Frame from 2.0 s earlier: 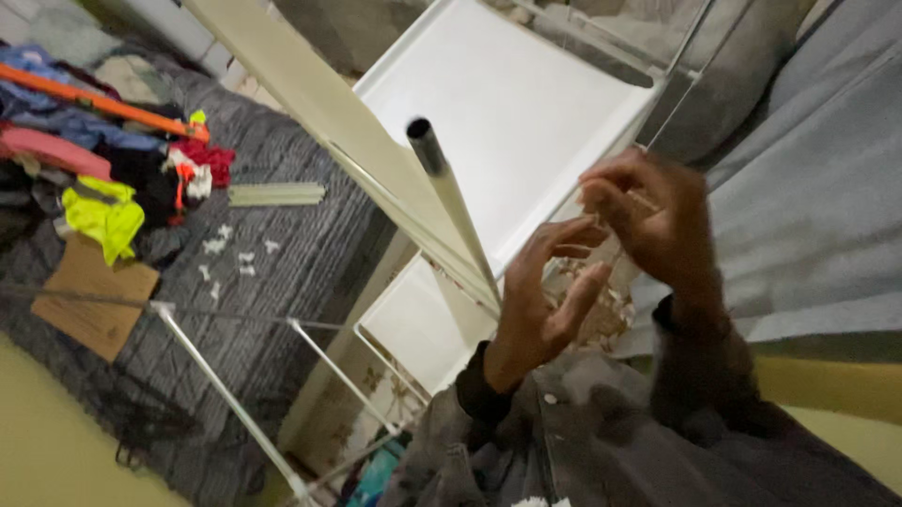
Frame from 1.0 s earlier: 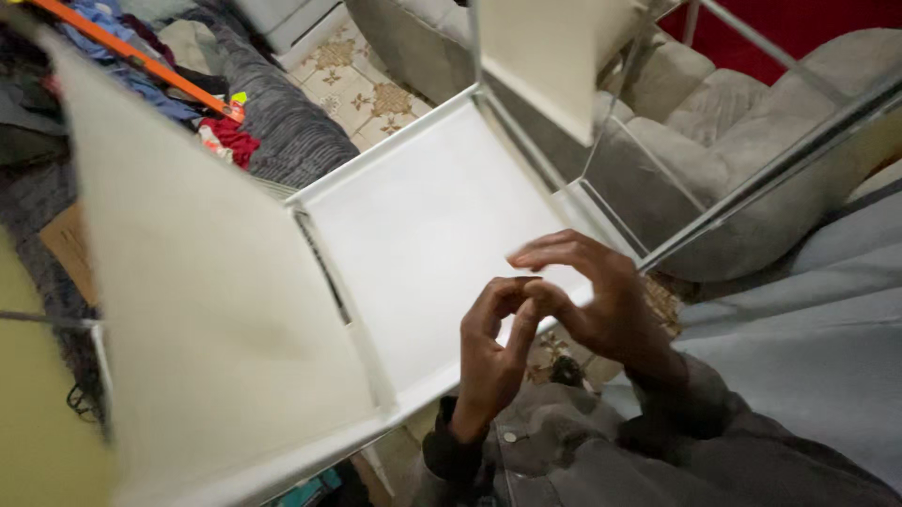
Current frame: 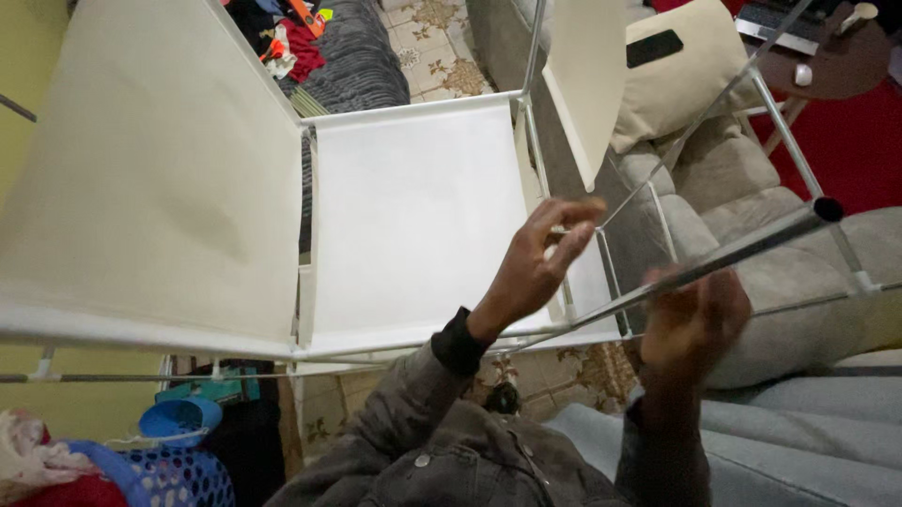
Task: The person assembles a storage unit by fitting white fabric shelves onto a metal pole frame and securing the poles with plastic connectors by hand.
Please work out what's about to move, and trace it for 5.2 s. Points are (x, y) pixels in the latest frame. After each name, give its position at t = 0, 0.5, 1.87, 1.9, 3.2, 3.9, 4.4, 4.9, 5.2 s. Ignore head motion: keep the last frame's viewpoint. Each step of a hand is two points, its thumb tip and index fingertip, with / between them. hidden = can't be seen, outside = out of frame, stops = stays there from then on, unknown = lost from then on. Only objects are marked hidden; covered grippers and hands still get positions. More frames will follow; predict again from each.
white fabric shelf panel: (584, 77) (584, 77) outside outside outside outside outside outside outside
left hand: (585, 225)/(600, 214) (665, 174)/(598, 111) (749, 103)/(783, 109) (750, 96)/(785, 101) (744, 54)/(829, 47) (716, 101)/(764, 145) (707, 124)/(795, 143) (630, 46)/(678, 48) outside
right hand: (718, 282)/(678, 290) (652, 178)/(621, 167) (830, 140)/outside (831, 139)/outside (676, 236)/(672, 209) (673, 239)/(665, 215) (669, 237)/(653, 215) (664, 235)/(742, 181) (691, 217)/(733, 204)

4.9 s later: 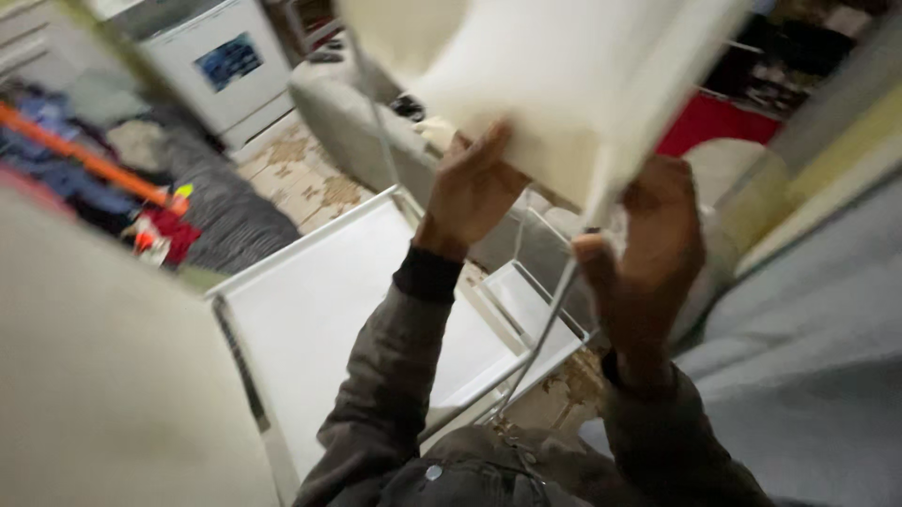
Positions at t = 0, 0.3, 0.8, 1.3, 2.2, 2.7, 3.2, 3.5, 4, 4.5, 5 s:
white fabric shelf panel: (543, 70) (570, 49) (609, 32) (624, 41) outside outside (579, 12) (588, 22) (534, 106) (489, 168) (501, 204)
left hand: (492, 130)/(522, 119) (416, 86)/(449, 78) (416, 74)/(435, 44) (418, 79)/(431, 44) (384, 41)/(406, 22) (387, 61)/(397, 45) (396, 85)/(405, 69) (404, 112)/(415, 95) (411, 148)/(423, 135) (410, 179)/(420, 170) (422, 198)/(425, 201)
right hand: (590, 244)/(611, 185) (598, 225)/(615, 201) (631, 205)/(624, 211) (628, 224)/(612, 216) (651, 237)/(631, 227) (644, 241)/(629, 245) (598, 270)/(592, 269) (578, 287)/(580, 282) (570, 312)/(581, 313) (559, 338)/(564, 333) (548, 357)/(555, 355)

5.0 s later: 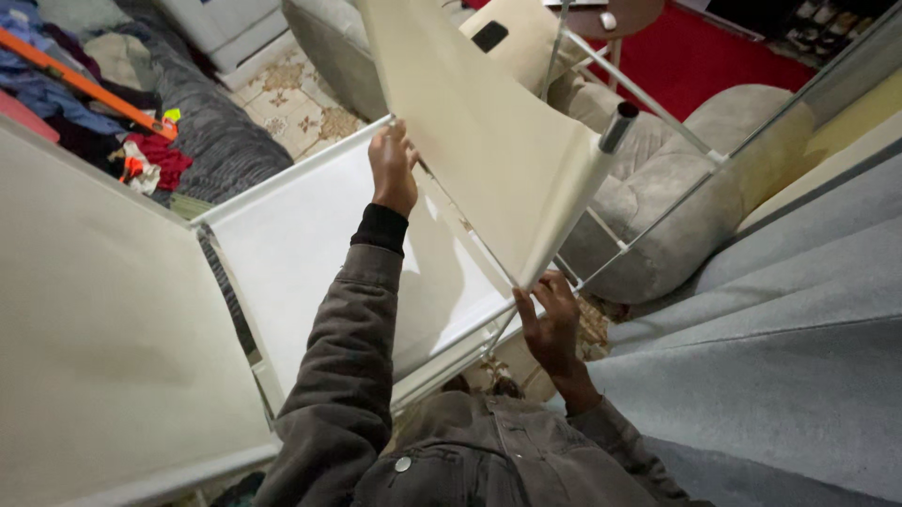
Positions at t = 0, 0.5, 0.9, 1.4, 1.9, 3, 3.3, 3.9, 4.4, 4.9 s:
white fabric shelf panel: (486, 134) (480, 160) (470, 165) (470, 165) hidden hidden hidden hidden hidden hidden
left hand: (400, 123)/(403, 126) (421, 238)/(425, 214) (357, 370)/(384, 351) (211, 499)/(248, 458) outside outside outside outside outside outside
right hand: (515, 289)/(523, 288) (492, 304)/(496, 298) (460, 319)/(478, 298) (279, 413)/(296, 408) outside outside outside outside outside outside

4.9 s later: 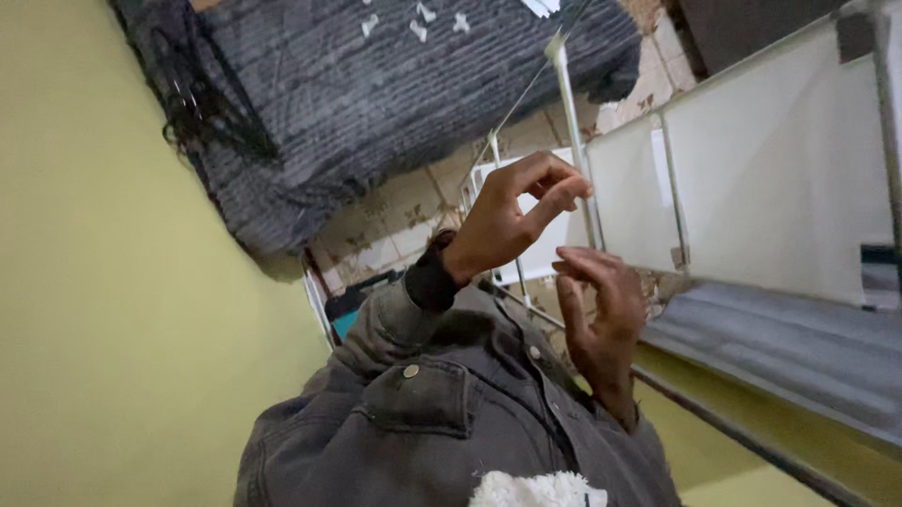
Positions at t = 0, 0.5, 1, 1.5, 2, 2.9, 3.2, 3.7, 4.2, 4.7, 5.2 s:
left hand: (573, 186)/(579, 187) (533, 128)/(534, 154) (536, 146)/(538, 150) (536, 156)/(533, 155) (537, 192)/(539, 194) (476, 295)/(486, 300) (468, 279)/(485, 284) (438, 178)/(448, 187) (396, 69)/(407, 79) (426, 29)/(431, 39) (441, 29)/(447, 34)
right hand: (562, 279)/(567, 257) (508, 244)/(518, 232) (503, 227)/(508, 217) (509, 223)/(502, 206) (516, 248)/(511, 234) (478, 335)/(485, 327) (463, 332)/(455, 306) (437, 228)/(433, 214) (404, 114)/(404, 108) (438, 78)/(437, 74) (477, 65)/(474, 63)

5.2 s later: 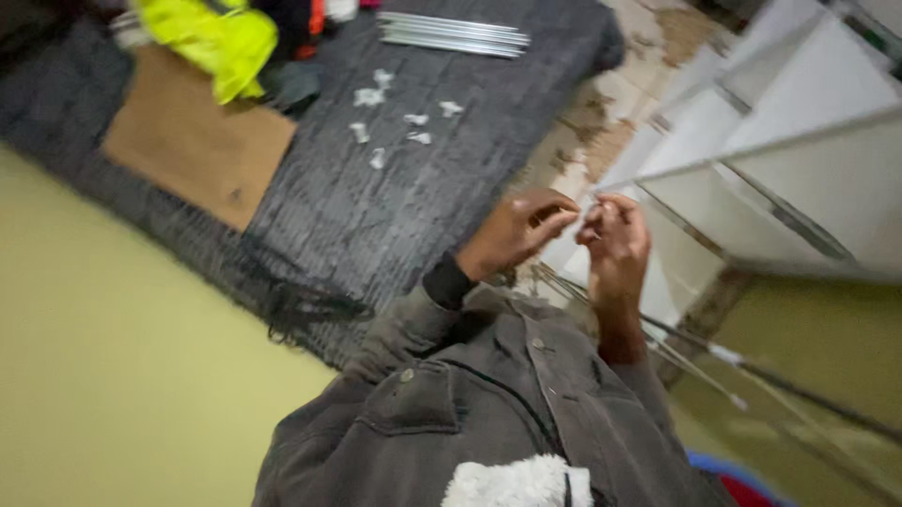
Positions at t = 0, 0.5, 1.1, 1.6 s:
left hand: (568, 215)/(570, 208) (457, 180)/(463, 175) (392, 159)/(399, 143) (383, 128)/(390, 115)
right hand: (613, 210)/(601, 204) (507, 184)/(502, 178) (397, 152)/(398, 154) (384, 128)/(381, 133)

